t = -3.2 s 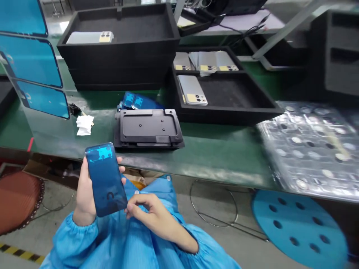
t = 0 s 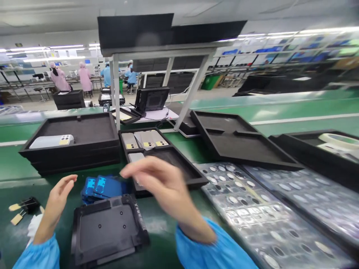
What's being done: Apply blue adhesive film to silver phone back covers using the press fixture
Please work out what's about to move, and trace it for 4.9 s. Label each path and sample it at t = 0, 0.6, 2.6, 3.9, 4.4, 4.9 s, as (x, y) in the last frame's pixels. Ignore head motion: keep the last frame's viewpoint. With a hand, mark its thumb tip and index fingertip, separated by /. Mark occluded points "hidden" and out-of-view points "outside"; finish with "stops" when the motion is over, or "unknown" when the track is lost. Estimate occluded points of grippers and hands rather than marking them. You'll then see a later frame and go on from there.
pile of blue adhesive films: (104, 188) (95, 189) (102, 182) stops
stack of silver phone back covers: hidden hidden (208, 204) (209, 222) (212, 222) (215, 229)
left hand: (75, 180)/(76, 178) (89, 187)/(87, 178) (186, 258)/(185, 230) (211, 244)/(192, 196) (196, 232)/(183, 194) (205, 246)/(191, 199)

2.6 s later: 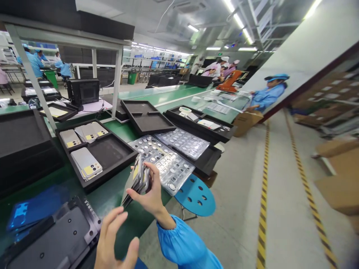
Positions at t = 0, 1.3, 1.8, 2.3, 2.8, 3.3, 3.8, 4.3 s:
stack of silver phone back covers: (137, 178) (140, 191) (142, 190) (144, 195) (143, 197) (144, 200) stops
left hand: (132, 232)/(126, 209) (145, 207)/(129, 177) (135, 205)/(124, 178) (141, 212)/(130, 179) (145, 214)/(128, 179) (141, 214)/(128, 180) (147, 216)/(126, 178) (147, 217)/(129, 179)
right hand: (126, 189)/(142, 165) (133, 201)/(141, 171) (138, 197)/(143, 173) (142, 210)/(143, 177) (141, 217)/(141, 179) (136, 218)/(136, 186) (139, 225)/(142, 176) (141, 224)/(146, 173)

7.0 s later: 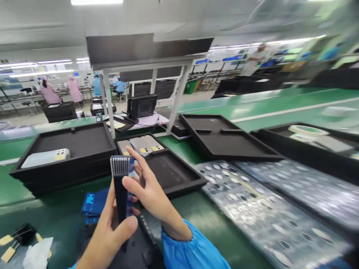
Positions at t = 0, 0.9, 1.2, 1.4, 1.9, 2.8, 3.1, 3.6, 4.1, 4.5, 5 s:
stack of silver phone back covers: (123, 187) (116, 188) (117, 189) (118, 189) (118, 189) (119, 192) stops
left hand: (134, 211)/(120, 179) (124, 214)/(117, 192) (123, 217)/(116, 190) (122, 219)/(114, 189) (127, 217)/(116, 189) (125, 220)/(114, 190) (120, 213)/(117, 189) (125, 216)/(115, 191) (123, 219)/(119, 191) (121, 213)/(115, 190) (119, 213)/(113, 188)

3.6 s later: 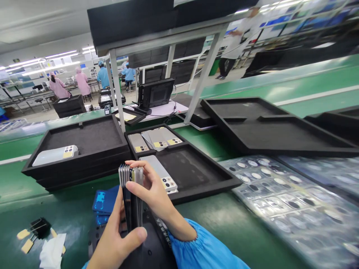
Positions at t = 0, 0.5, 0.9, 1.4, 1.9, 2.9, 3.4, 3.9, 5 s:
stack of silver phone back covers: (132, 196) (132, 197) (132, 198) (134, 197) (137, 197) (138, 197) (124, 201) (96, 199) (75, 193)
left hand: (139, 225)/(127, 191) (137, 230)/(130, 191) (134, 221)/(126, 190) (132, 221)/(124, 187) (132, 224)/(125, 189) (139, 228)/(128, 189) (122, 222)/(123, 192) (87, 216)/(110, 213) (79, 209)/(92, 198)
right hand: (125, 184)/(132, 170) (127, 184)/(133, 171) (132, 179)/(131, 162) (129, 180)/(135, 172) (129, 180)/(138, 172) (129, 183)/(139, 174) (116, 184)/(128, 178) unknown

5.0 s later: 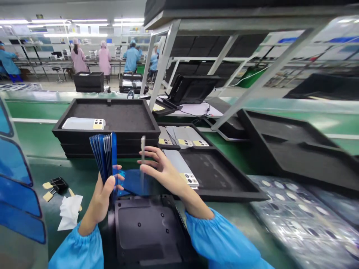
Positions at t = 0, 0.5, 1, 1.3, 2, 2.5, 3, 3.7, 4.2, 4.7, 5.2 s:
stack of silver phone back covers: (105, 158) (123, 163) (129, 168) (139, 175) (141, 174) (143, 175) (142, 181) (145, 179) (147, 180) (147, 180) (156, 186)
left hand: (112, 173)/(118, 168) (129, 183)/(124, 162) (136, 189)/(129, 165) (140, 195)/(132, 167) (143, 196)/(133, 168) (143, 199)/(132, 168) (138, 196)/(133, 166) (145, 196)/(133, 165) (143, 198)/(132, 165) (143, 198)/(131, 165) (158, 221)/(139, 172)
right hand: (136, 168)/(138, 152) (130, 171)/(137, 148) (136, 169)/(144, 142) (149, 161)/(147, 148) (147, 165)/(148, 150) (146, 166)/(146, 150) (149, 167)/(148, 153) (146, 162)/(147, 156) (147, 161)/(146, 148) (146, 161)/(145, 150) (151, 190)/(157, 145)

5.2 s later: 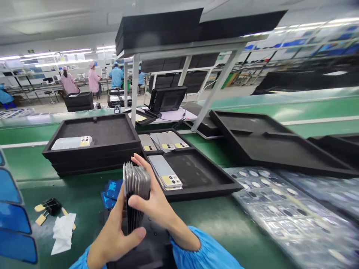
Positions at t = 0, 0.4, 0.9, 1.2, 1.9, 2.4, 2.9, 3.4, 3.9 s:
stack of silver phone back covers: (136, 193) (151, 223) (147, 224) (149, 227) (150, 226) (151, 225) (151, 225) (156, 226) (147, 218)
left hand: (142, 226)/(125, 183) (148, 249)/(134, 195) (144, 262)/(121, 191) (149, 259)/(124, 192) (150, 260)/(122, 193) (149, 257)/(124, 191) (148, 254)/(128, 190) (154, 257)/(138, 194) (123, 212)/(120, 192)
right hand: (124, 196)/(131, 157) (137, 256)/(140, 208) (138, 268)/(138, 210) outside/(149, 204) (156, 268)/(144, 210) (153, 258)/(146, 208) (150, 253)/(148, 212) (150, 258)/(152, 212) (151, 243)/(159, 205)

